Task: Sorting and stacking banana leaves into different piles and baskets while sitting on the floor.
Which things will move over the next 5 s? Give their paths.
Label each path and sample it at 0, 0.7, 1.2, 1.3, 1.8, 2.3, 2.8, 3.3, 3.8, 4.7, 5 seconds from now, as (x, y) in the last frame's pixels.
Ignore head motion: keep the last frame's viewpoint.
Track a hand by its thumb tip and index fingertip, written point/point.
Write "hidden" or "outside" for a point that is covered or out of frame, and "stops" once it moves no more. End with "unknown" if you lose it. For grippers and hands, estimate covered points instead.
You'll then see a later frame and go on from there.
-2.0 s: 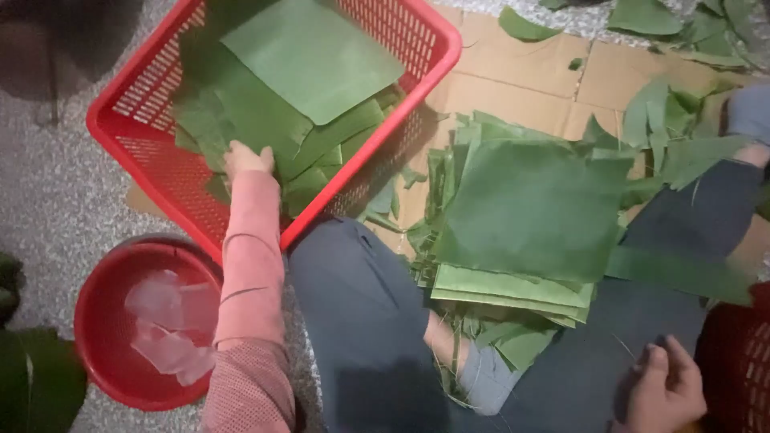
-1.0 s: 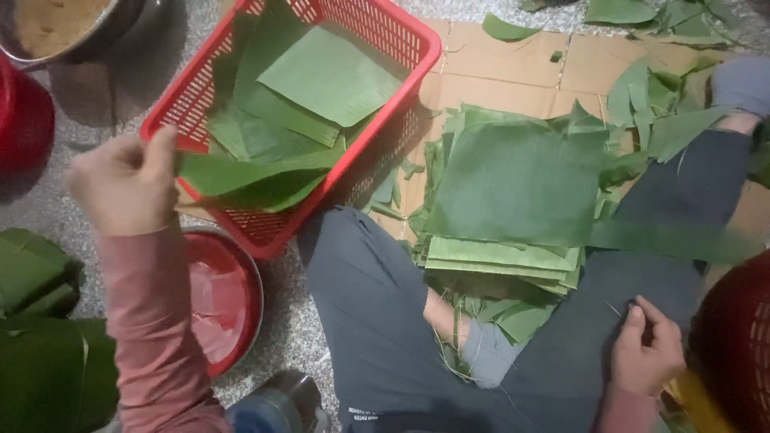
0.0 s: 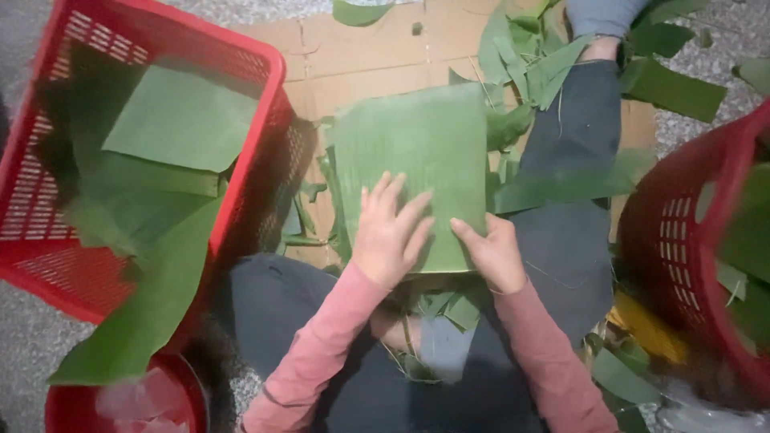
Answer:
small rounded banana leaf piece: hidden hidden hidden hidden (674, 346) (429, 204) (392, 165) (418, 192) stops
glossy ragged-edged banana leaf piece: hidden hidden hidden hidden hidden hidden hidden hidden (759, 277) outside (665, 337)
left hand: (429, 219)/(428, 193) (434, 238)/(431, 200) (458, 271)/(466, 233) (481, 288)/(489, 250) (592, 392)/(593, 299) (416, 212)/(392, 237) (418, 214)/(422, 197) (410, 233)/(410, 202) (407, 267)/(409, 234) (496, 319)/(506, 287) outside/(635, 355)
right hand: (451, 221)/(455, 222) outside outside/(752, 188) (743, 236)/(743, 216) (712, 364)/(735, 340) (459, 211)/(471, 184) (496, 218)/(500, 182) (731, 347)/(757, 268) (760, 292)/outside outside (659, 423)/(647, 378)

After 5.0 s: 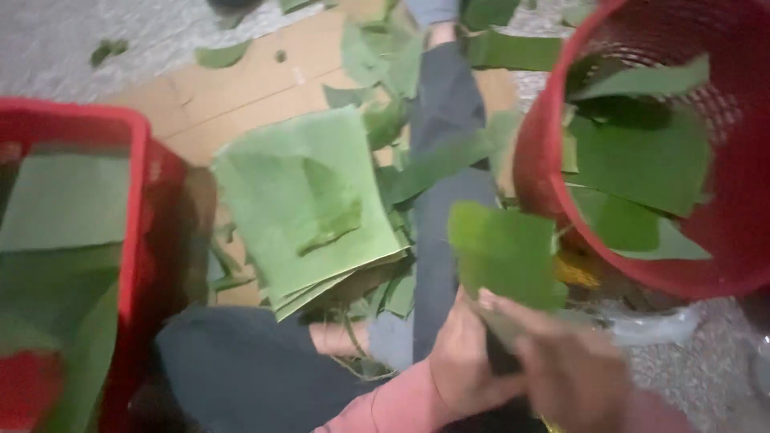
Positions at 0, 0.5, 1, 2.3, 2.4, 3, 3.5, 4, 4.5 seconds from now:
glossy ragged-edged banana leaf piece: (505, 265) (395, 362) (345, 246) (321, 184) (317, 192) stops
left hand: (531, 365)/(500, 288) (385, 373)/(398, 343) (294, 268)/(290, 258) (354, 214)/(348, 190) (361, 214)/(346, 176) (344, 227)/(334, 191) (344, 232)/(334, 195) stops
right hand: (521, 340)/(509, 304) (430, 361)/(400, 342) (428, 217)/(432, 206) (257, 143)/(252, 143) (255, 41)/(254, 32) (645, 134)/(652, 111) (645, 113)/(654, 111) (586, 173)/(599, 152) (576, 179)/(572, 186)

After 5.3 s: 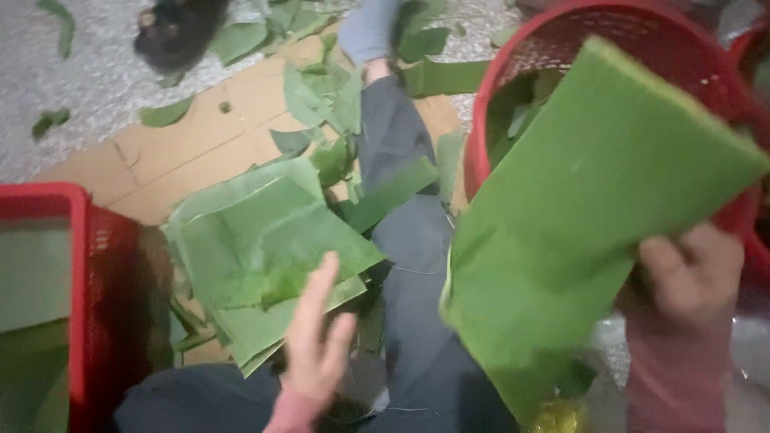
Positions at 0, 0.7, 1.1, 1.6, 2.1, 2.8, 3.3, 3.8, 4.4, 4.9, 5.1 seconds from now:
long yellow-edged banana leaf piece: (577, 216) (504, 261) (416, 204) (405, 217) (400, 308) (333, 309) (325, 318) (304, 393) (241, 243) (268, 235) (259, 244)
left hand: (350, 321)/(333, 264) (383, 320)/(387, 294) (379, 349)/(385, 332) (366, 345)/(370, 332) (357, 367)/(353, 317) (318, 362)/(320, 343) (305, 379)/(297, 350) (334, 401)/(322, 394) (269, 291)/(263, 265) (319, 243)/(317, 212) (325, 262)/(314, 220)
right hand: (647, 250)/(650, 274) (503, 322)/(509, 313) (400, 195)/(407, 193) (403, 211)/(413, 213) (563, 298)/(551, 274) (406, 340)/(396, 288) (399, 349)/(389, 302) (362, 403)/(339, 373) (316, 248)/(330, 250) (316, 262)/(329, 270) (345, 273)/(331, 282)

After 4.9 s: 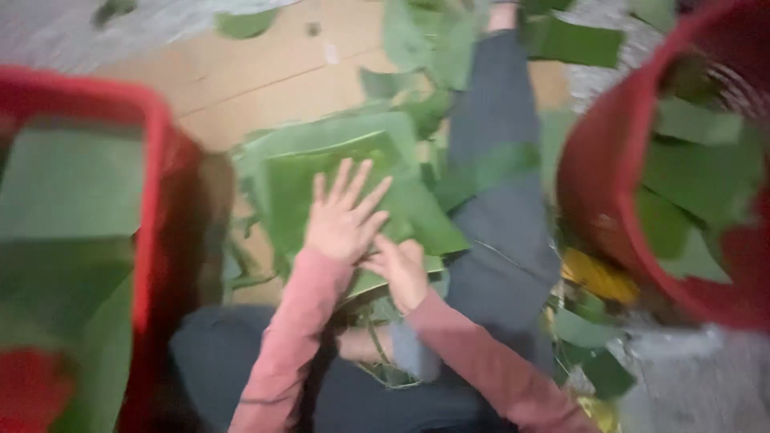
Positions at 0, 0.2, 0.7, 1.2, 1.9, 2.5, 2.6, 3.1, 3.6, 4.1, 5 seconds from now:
long yellow-edged banana leaf piece: (337, 198) (322, 204) stops
wide ribbed banana leaf sheet: (704, 180) (704, 180) (682, 175) outside (435, 303) (457, 329) (460, 320) (460, 400) outside (549, 353) (426, 177)
left hand: (386, 215)/(389, 182) (389, 237)/(383, 189) (390, 245)/(381, 191) (376, 233)/(376, 193) (385, 321)/(384, 301) (393, 355)/(404, 333) (389, 351)/(401, 331) (369, 338)/(396, 348) (420, 404)/(448, 405) (395, 392)/(424, 373) (384, 225)/(368, 211)
right hand: (377, 234)/(387, 244) (418, 256)/(398, 261) (683, 225)/(682, 157) outside (496, 359)/(487, 345) (509, 341)/(492, 313) (512, 343)/(495, 308) (513, 363)/(508, 358) (469, 386)/(458, 365) (643, 345)/(633, 315) (489, 136)/(463, 108)

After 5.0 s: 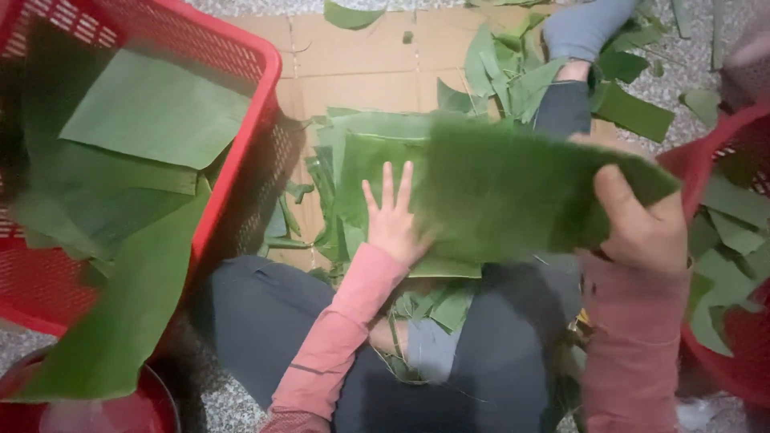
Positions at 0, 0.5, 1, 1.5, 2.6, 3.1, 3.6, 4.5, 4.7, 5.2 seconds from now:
long rectangular banana leaf sheet: (126, 307) (126, 307) (126, 307) (126, 307) (126, 307) (133, 311) (535, 118) (598, 189) (622, 191) (404, 200)
wide ribbed banana leaf sheet: (535, 192) (413, 180) (410, 181) (411, 184) (394, 186) (394, 186) (394, 186) (404, 176) (406, 205) hidden
left hand: (435, 235)/(422, 218) (430, 195)/(418, 170) (335, 177)/(352, 161) (408, 180)/(392, 149) (371, 214)/(339, 179) (148, 375)/(143, 352) (126, 213)/(12, 148) (339, 189)/(368, 181) (368, 213)/(374, 222) (326, 203)/(348, 194)
right hand: (597, 173)/(579, 144) (448, 152)/(491, 100) (387, 191)/(389, 154) (402, 180)/(404, 146) (419, 173)/(454, 136) (348, 278)/(362, 207) (652, 145)/(659, 120) (577, 222)/(569, 202) (554, 218)/(550, 195) (465, 210)/(459, 203)

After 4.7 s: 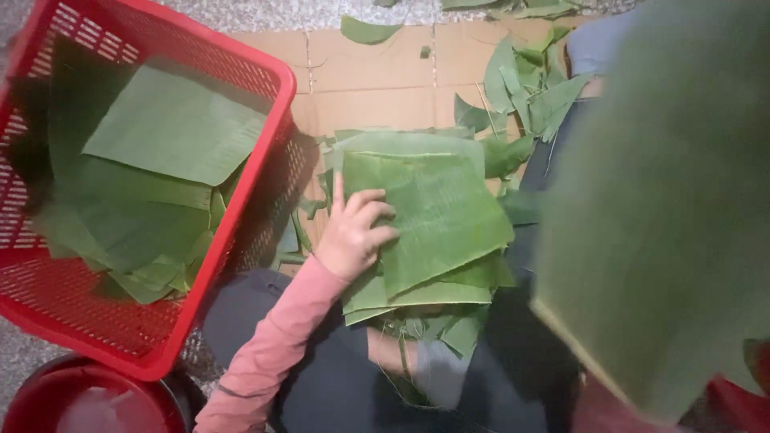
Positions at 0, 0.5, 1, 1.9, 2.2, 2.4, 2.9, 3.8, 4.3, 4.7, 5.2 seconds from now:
long rectangular banana leaf sheet: (662, 216) (424, 211) (419, 215) stops
dark banana leaf strip: hidden hidden hidden hidden (712, 324) (705, 310) outside (517, 317) (658, 181) (589, 177) (580, 205)
left hand: (388, 223)/(394, 233) (346, 211)/(369, 203) (444, 254)/(444, 210) (445, 253)/(443, 208) (444, 253)/(443, 210) (448, 259)/(446, 217) (452, 265)/(443, 219) (496, 346)/(443, 358) (451, 279)/(447, 246) (454, 256)/(454, 216) (451, 258)/(452, 218)
right hand: (585, 240)/(580, 216) (488, 225)/(482, 217) (512, 270)/(517, 245) outside (713, 274)/(716, 287) (682, 272)/(685, 285) outside (524, 346)/(529, 300) (656, 225)/(675, 215) (575, 194)/(583, 159) (577, 231)/(587, 206)

